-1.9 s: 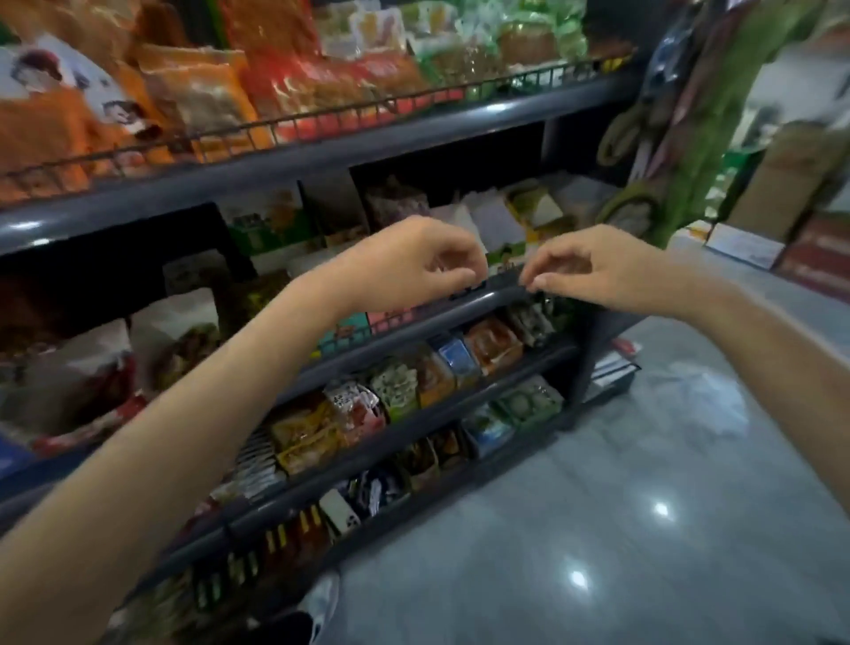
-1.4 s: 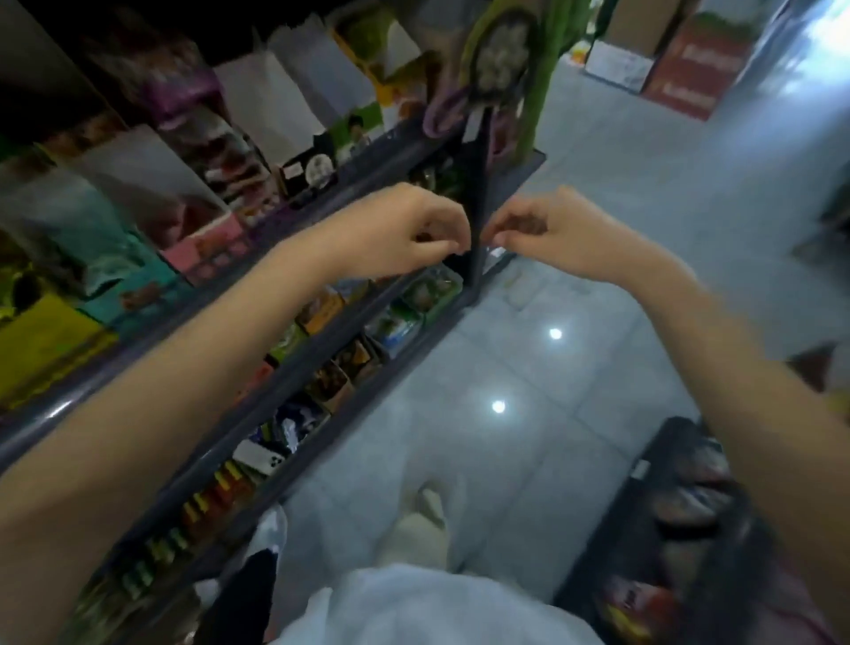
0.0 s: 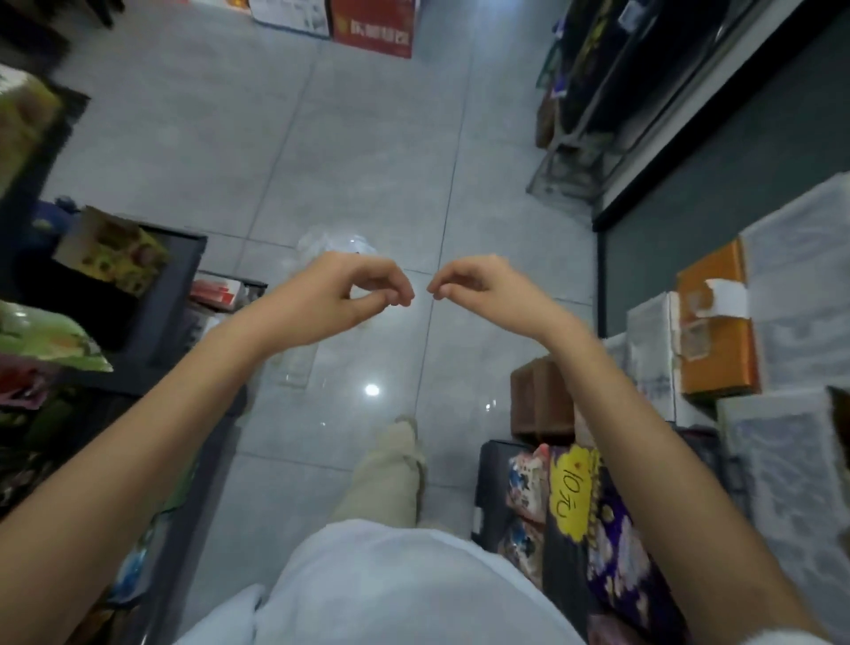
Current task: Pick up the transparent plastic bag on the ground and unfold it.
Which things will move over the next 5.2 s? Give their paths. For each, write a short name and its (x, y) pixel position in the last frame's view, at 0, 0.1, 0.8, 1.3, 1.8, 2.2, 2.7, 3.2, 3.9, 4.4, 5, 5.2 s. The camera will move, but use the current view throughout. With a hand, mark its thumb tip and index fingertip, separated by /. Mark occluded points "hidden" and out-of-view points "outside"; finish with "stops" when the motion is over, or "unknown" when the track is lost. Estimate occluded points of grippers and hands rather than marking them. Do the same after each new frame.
transparent plastic bag: hidden hidden hidden hidden (344, 268) (342, 269) (307, 309) (283, 379) (304, 423) (314, 424) (326, 408) (328, 403)
left hand: (389, 296)/(410, 302) (384, 257)/(406, 262) (357, 169)/(371, 165) (338, 227)/(347, 227) (315, 272)/(322, 271) (324, 291)/(330, 291) (298, 310)/(281, 306) (267, 399)/(266, 395) (277, 432)/(274, 433) (290, 436)/(284, 438) (312, 432)/(314, 429) (314, 425)/(315, 423)
right hand: (443, 288)/(428, 291) (433, 247)/(419, 249) (395, 157)/(385, 158) (366, 214)/(358, 218) (340, 274)/(325, 262) (340, 260)/(344, 260) (292, 296)/(298, 299) (281, 358)/(278, 355) (299, 395)/(294, 394) (305, 411)/(305, 410) (300, 389)/(302, 390) (300, 386)/(303, 387)

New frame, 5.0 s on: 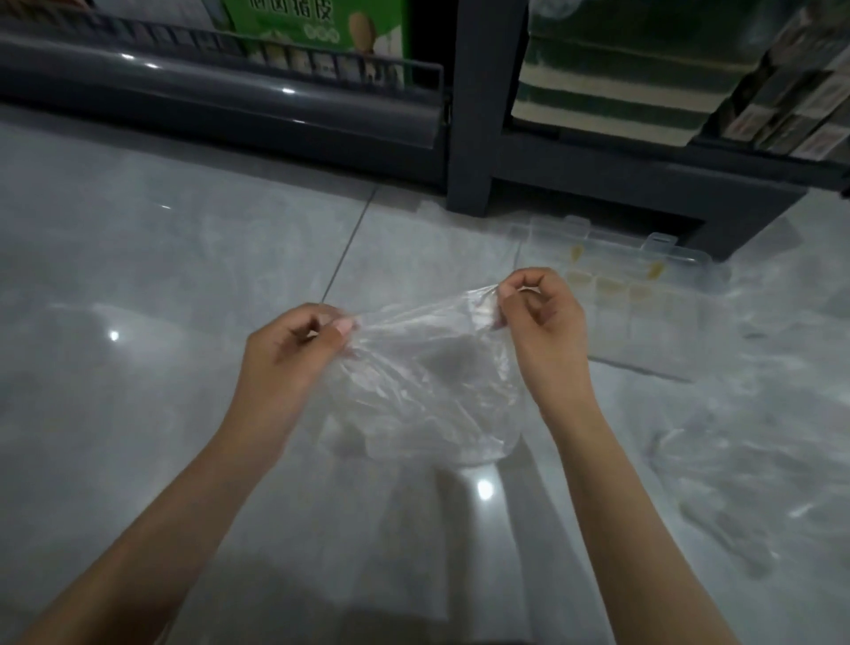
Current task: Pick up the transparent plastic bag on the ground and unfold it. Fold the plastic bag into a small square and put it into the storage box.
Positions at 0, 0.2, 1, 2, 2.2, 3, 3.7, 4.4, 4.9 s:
transparent plastic bag: (428, 379) (447, 386) (440, 403) (375, 341) (374, 344) (409, 344) (387, 376) (397, 446) (397, 468)
left hand: (346, 322)/(352, 330) (369, 333)/(377, 334) (343, 315)/(365, 305) (285, 350)/(315, 342) (277, 351)/(310, 341) (282, 362)/(309, 351) (282, 368)/(284, 349) (310, 383)/(315, 392) (285, 405)/(293, 411)
right hand: (504, 288)/(504, 290) (518, 281)/(516, 284) (522, 280)/(518, 284) (412, 419)/(411, 367) (402, 430)/(405, 389) (524, 373)/(525, 348) (470, 328)/(447, 289) (473, 436)/(492, 421) (501, 424)/(505, 431)

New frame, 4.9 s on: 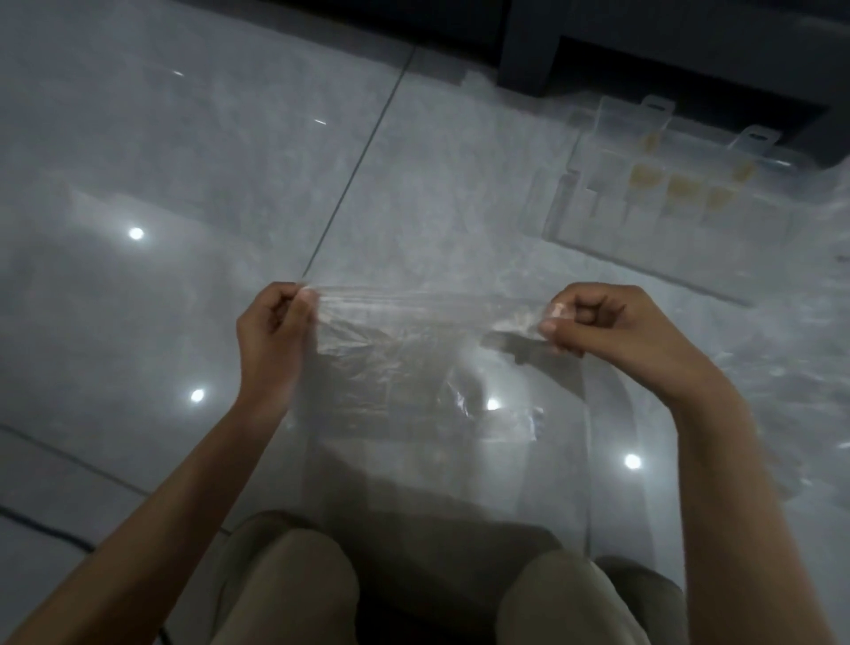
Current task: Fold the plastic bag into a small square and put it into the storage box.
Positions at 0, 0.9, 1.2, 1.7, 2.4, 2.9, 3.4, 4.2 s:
transparent plastic bag: (422, 362) (430, 371) (435, 365) (442, 342) (442, 343) (454, 333) (459, 341) (436, 336)
left hand: (307, 290)/(315, 298) (302, 300)/(320, 302) (309, 301)/(330, 308) (316, 289)/(339, 296) (408, 344)/(387, 290) (435, 386)/(418, 328) (445, 428)/(433, 349) (426, 405)/(430, 398)
right hand: (539, 325)/(543, 334) (558, 303)/(553, 297) (572, 287)/(566, 295) (615, 269)/(602, 269) (473, 310)/(491, 265) (444, 366)/(439, 320) (626, 358)/(651, 316) (491, 403)/(468, 366)

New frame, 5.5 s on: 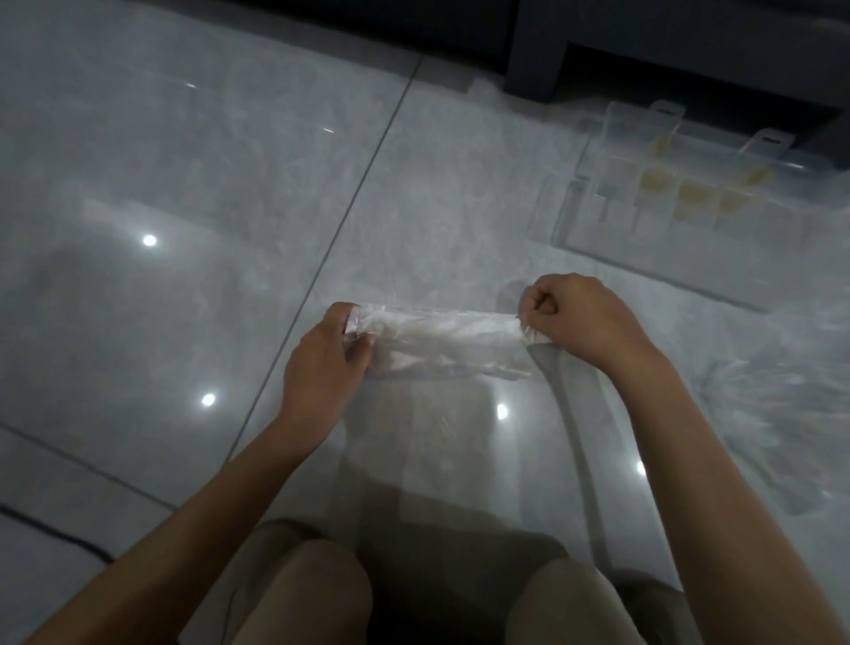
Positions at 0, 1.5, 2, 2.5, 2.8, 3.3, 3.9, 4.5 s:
transparent plastic bag: (445, 342) (457, 345) (461, 345) (463, 347) (438, 347) (444, 348) (467, 353) (465, 357)
left hand: (367, 330)/(358, 311) (398, 360)/(399, 311) (399, 362)/(401, 310) (397, 361)/(399, 309) (398, 365)/(399, 308) (393, 362)/(397, 312) (398, 365)/(406, 314) (397, 366)/(409, 318)
right hand: (532, 313)/(523, 318) (581, 317)/(586, 304) (507, 365)/(532, 330) (529, 375)/(532, 332) (457, 336)/(460, 293) (452, 362)/(468, 316) (540, 384)/(552, 347) (583, 348)/(594, 355)

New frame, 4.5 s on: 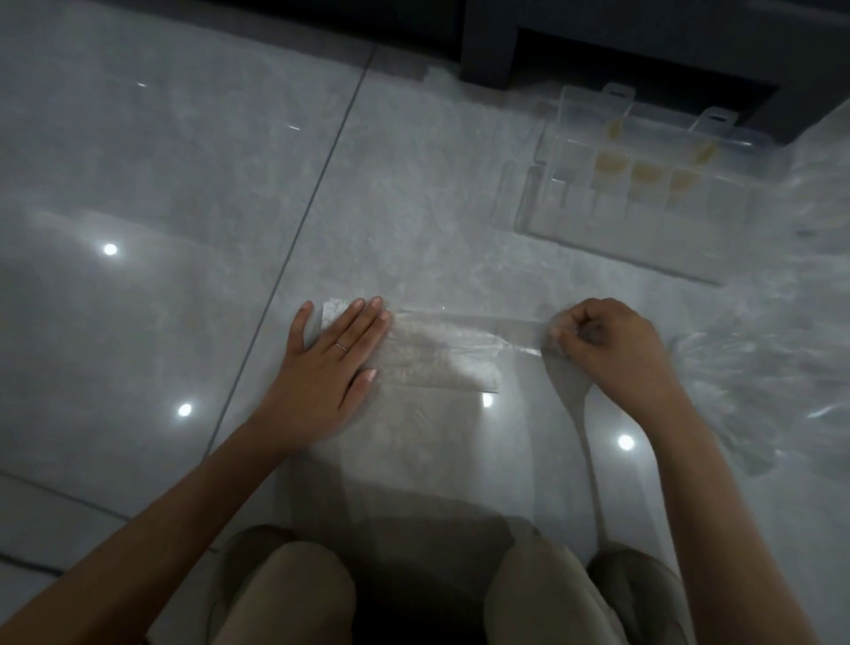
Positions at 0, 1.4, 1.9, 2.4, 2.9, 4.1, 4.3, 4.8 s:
transparent plastic bag: (436, 348) (425, 343) (443, 352) (443, 343) (443, 347) (435, 328) stops
left hand: (368, 362)/(378, 312) (378, 364)/(379, 311) (376, 375)/(367, 309) (378, 377)/(390, 369) (392, 375)/(396, 370) (367, 338)/(373, 319) (372, 333)/(375, 323) (373, 312)/(359, 294)
right hand: (550, 331)/(560, 337) (444, 333)/(453, 286) (497, 373)/(529, 321) (466, 387)/(459, 349) (440, 398)/(455, 367) (484, 341)/(479, 335) (484, 328)/(479, 329) (478, 308)/(486, 315)

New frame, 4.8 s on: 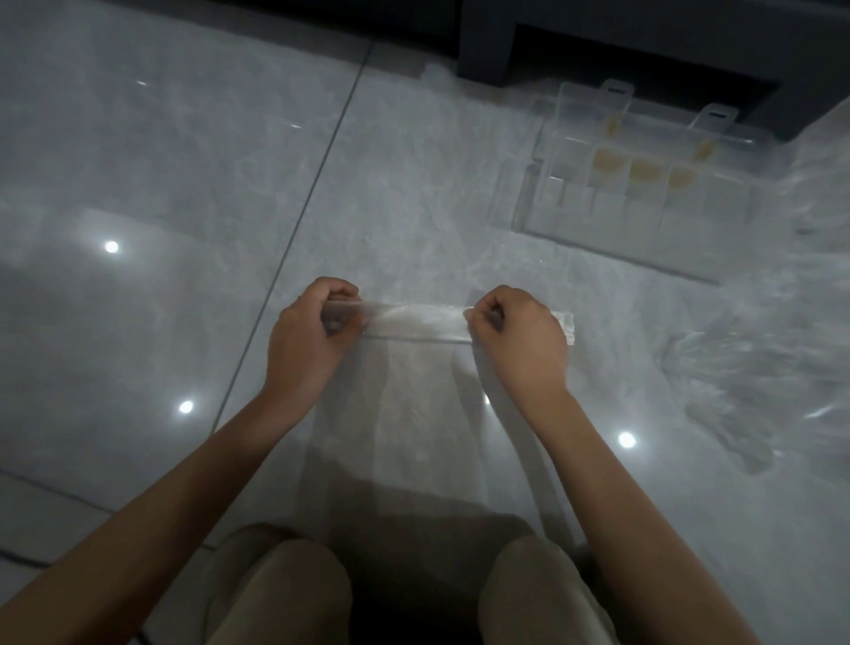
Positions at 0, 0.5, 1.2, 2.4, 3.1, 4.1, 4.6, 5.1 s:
transparent plastic bag: (432, 322) (430, 324) (435, 322) (436, 324) (411, 334) (404, 362) (386, 330) (392, 335)
left hand: (369, 311)/(355, 293) (343, 305)/(341, 290) (377, 359)/(356, 307) (375, 377)/(366, 311) (405, 389)/(417, 330) (413, 405)/(420, 341) (443, 385)/(418, 321) (414, 355)/(413, 324)
right hand: (474, 307)/(483, 314) (477, 308)/(483, 308) (478, 309)/(488, 310) (499, 315)/(512, 276) (453, 352)/(454, 334) (465, 394)/(436, 392) (436, 371)/(444, 397) (461, 371)/(462, 345)

